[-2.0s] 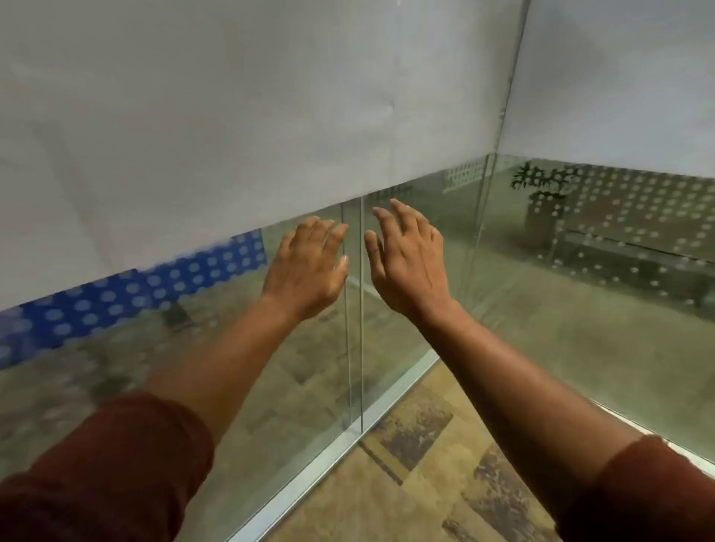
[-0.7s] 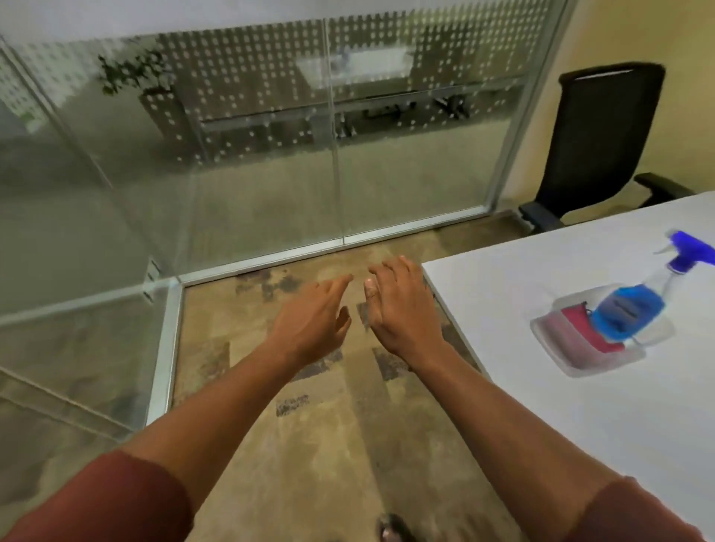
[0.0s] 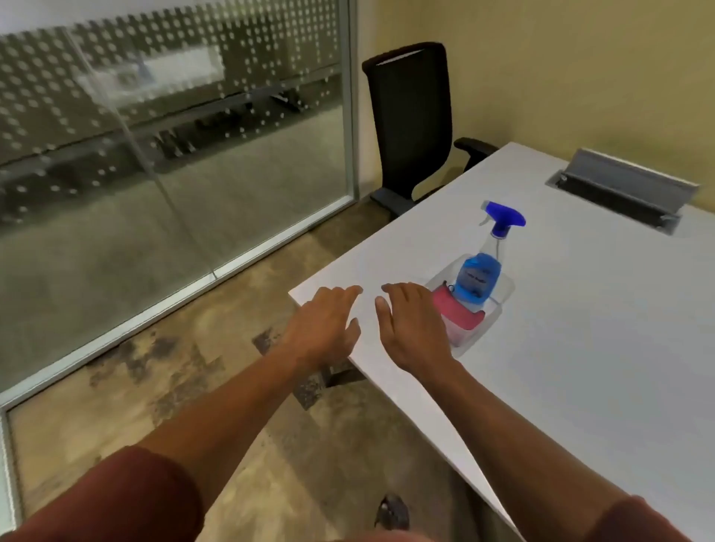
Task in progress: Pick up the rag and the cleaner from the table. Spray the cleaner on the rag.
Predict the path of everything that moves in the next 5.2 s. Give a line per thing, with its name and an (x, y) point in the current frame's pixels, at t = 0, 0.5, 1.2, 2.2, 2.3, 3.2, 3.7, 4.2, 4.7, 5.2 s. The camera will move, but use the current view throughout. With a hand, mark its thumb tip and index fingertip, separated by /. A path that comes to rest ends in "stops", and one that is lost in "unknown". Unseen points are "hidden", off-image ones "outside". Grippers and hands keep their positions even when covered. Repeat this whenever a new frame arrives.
pink rag with gray trim: (457, 314) (457, 314) (457, 314) (456, 285) (457, 280) (440, 267) (446, 268) (451, 265) (456, 266) (447, 276)
left hand: (363, 314)/(361, 281) (425, 286)/(427, 264) (434, 267)/(439, 267) (451, 258)/(443, 275) (450, 257)/(446, 274) (437, 236)/(438, 249) (436, 236)/(441, 246) (418, 250)/(422, 259) (454, 222)/(465, 243) (451, 241)/(458, 258)
right hand: (377, 298)/(384, 288) (438, 284)/(441, 280) (448, 297)/(452, 294) (450, 280)/(466, 287) (462, 278)/(472, 277) (431, 274)/(452, 254) (469, 261)/(463, 250) (498, 229)/(484, 226) (483, 219)/(469, 219) (482, 238)/(476, 238)

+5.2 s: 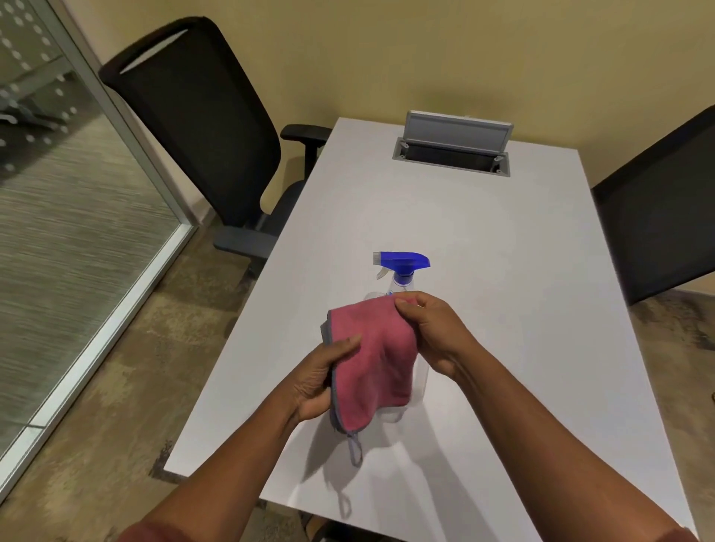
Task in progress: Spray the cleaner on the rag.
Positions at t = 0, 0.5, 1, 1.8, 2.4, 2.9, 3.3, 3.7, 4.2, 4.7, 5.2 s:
pink rag with gray trim: (372, 358) (356, 359) (336, 339) (341, 315) (343, 319) (343, 321) (341, 318) (340, 317) (341, 321) (334, 313) (324, 324)
blue cleaner spray bottle: (401, 284) (401, 284) (382, 298) (407, 385) (405, 391) (427, 395) (417, 410) (429, 402) (397, 385) (419, 393) (422, 315)
left hand: (368, 341)/(376, 334) (339, 327)/(358, 331) (311, 307)/(336, 311) (323, 288)/(346, 292) (323, 293)/(345, 295) (323, 295)/(345, 296) (324, 291)/(345, 293) (321, 291)/(345, 292) (333, 296)/(346, 297) (319, 288)/(338, 289) (307, 299)/(325, 299)
right hand: (394, 301)/(386, 303) (401, 291)/(420, 267) (387, 271)/(391, 266) (389, 316)/(385, 331) (398, 290)/(391, 317) (412, 285)/(405, 310) (405, 302)/(396, 326) (411, 306)/(402, 329) (368, 288)/(369, 313) (401, 296)/(393, 317) (435, 237)/(418, 251)

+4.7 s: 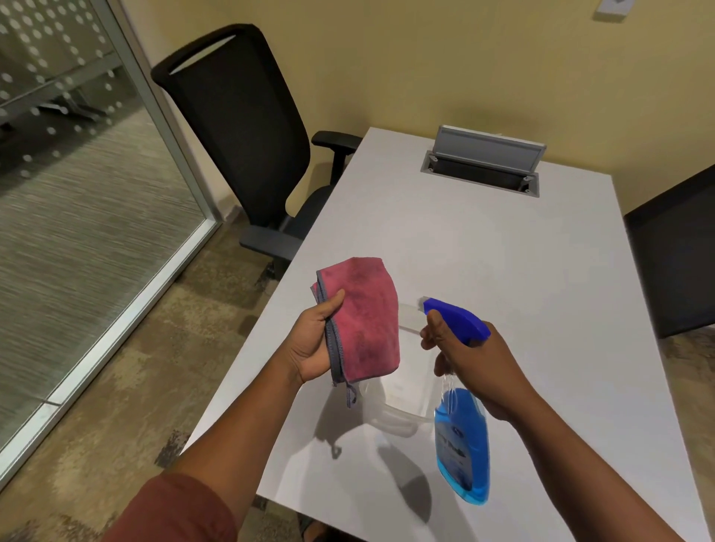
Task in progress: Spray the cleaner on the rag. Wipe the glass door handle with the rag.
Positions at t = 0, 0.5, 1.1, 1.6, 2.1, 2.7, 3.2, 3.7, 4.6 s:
pink rag with gray trim: (360, 321) (349, 331) (345, 355) (353, 366) (365, 360) (362, 361) (363, 352) (347, 345) (305, 420)
blue cleaner spray bottle: (459, 412) (461, 337) (427, 313) stops
left hand: (347, 295)/(365, 297) (335, 305)/(351, 306) (332, 328)/(350, 331) (343, 342)/(358, 343) (351, 337)/(368, 337) (348, 334)/(367, 335) (350, 327)/(369, 329) (335, 318)/(352, 319) (274, 397)/(293, 386)
right hand: (434, 311)/(422, 331) (474, 255)/(454, 268) (435, 247)/(415, 273) (420, 263)/(410, 276) (422, 294)/(428, 283) (423, 305)/(428, 294) (421, 308)/(432, 292) (428, 314)/(431, 330) (309, 371)/(293, 376)

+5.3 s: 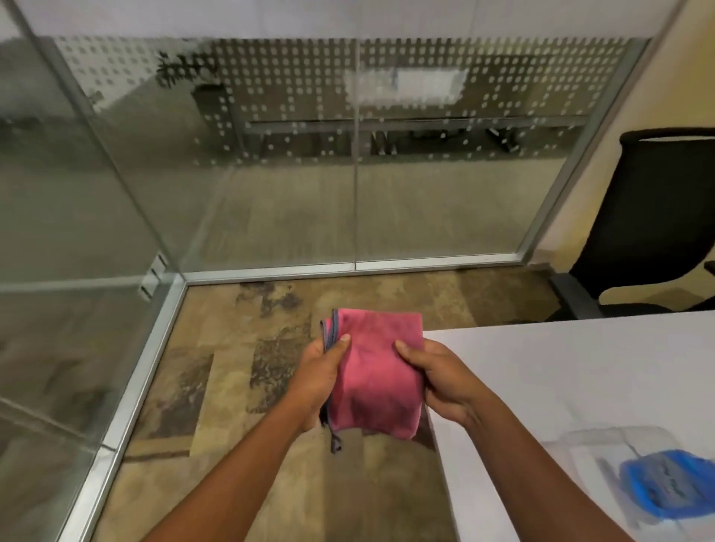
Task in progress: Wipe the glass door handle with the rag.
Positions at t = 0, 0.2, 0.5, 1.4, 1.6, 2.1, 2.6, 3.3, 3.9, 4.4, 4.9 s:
pink rag with gray trim: (375, 372) (326, 402) (217, 498) outside outside hidden hidden hidden hidden hidden hidden
left hand: (349, 336)/(356, 338) (292, 365)/(299, 356) (168, 449)/(181, 436) outside unknown
right hand: (391, 344)/(380, 342) (339, 374)/(329, 371) (227, 459)/(216, 458) outside outside unknown

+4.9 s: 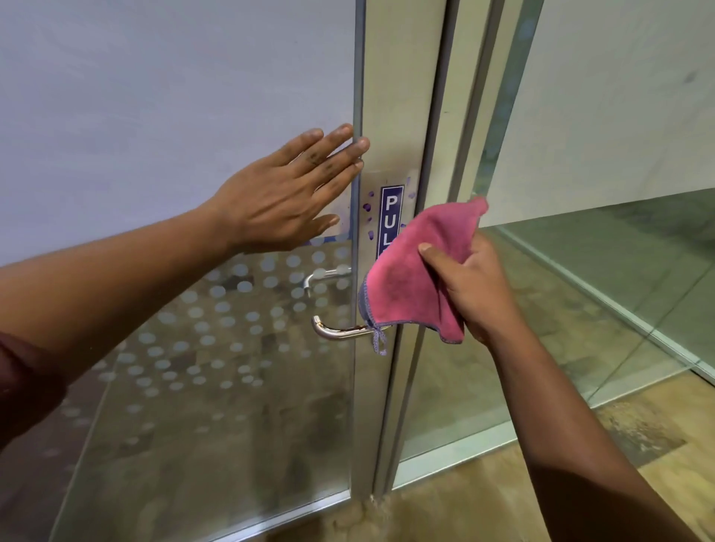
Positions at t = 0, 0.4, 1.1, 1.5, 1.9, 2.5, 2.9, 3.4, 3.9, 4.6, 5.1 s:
pink rag with gray trim: (419, 274) (386, 245) (373, 261) (378, 245) (379, 277) (404, 223) (399, 240) (388, 229) (386, 258) (392, 284) (362, 278)
left hand: (341, 210)/(358, 148) (345, 215)/(369, 163) stops
right hand: (423, 242)/(427, 228) (384, 220)/(389, 220) (375, 247)/(378, 248) (377, 223)/(385, 219) (381, 254)/(381, 255) (413, 209)/(412, 196) (413, 224)/(409, 214) (402, 205)/(403, 195) (396, 234)/(384, 218) (413, 254)/(407, 269) (389, 248)/(383, 262)

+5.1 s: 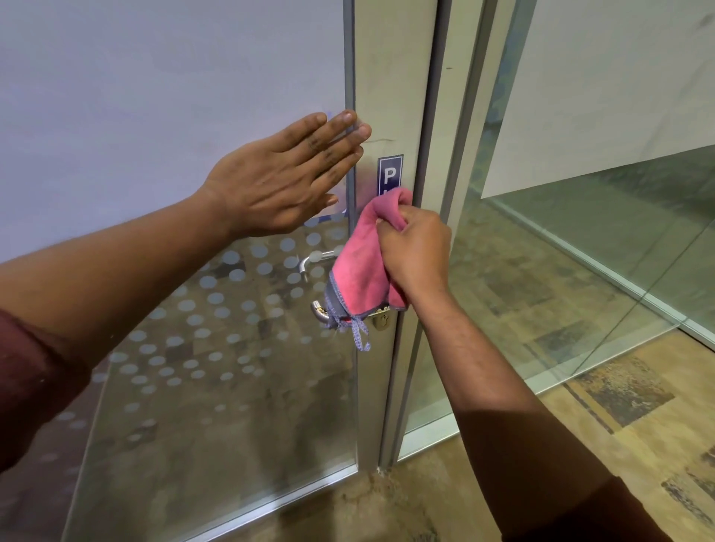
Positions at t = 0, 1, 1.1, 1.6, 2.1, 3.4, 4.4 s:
pink rag with gray trim: (363, 259) (391, 264) (385, 281) (371, 244) (368, 254) (423, 301) (418, 288)
right hand: (390, 225)/(385, 240) (399, 253)/(390, 235) (400, 272)/(388, 250) (414, 245)/(397, 235) (396, 238)/(390, 234) (397, 273)/(388, 264) (413, 254)/(409, 250)

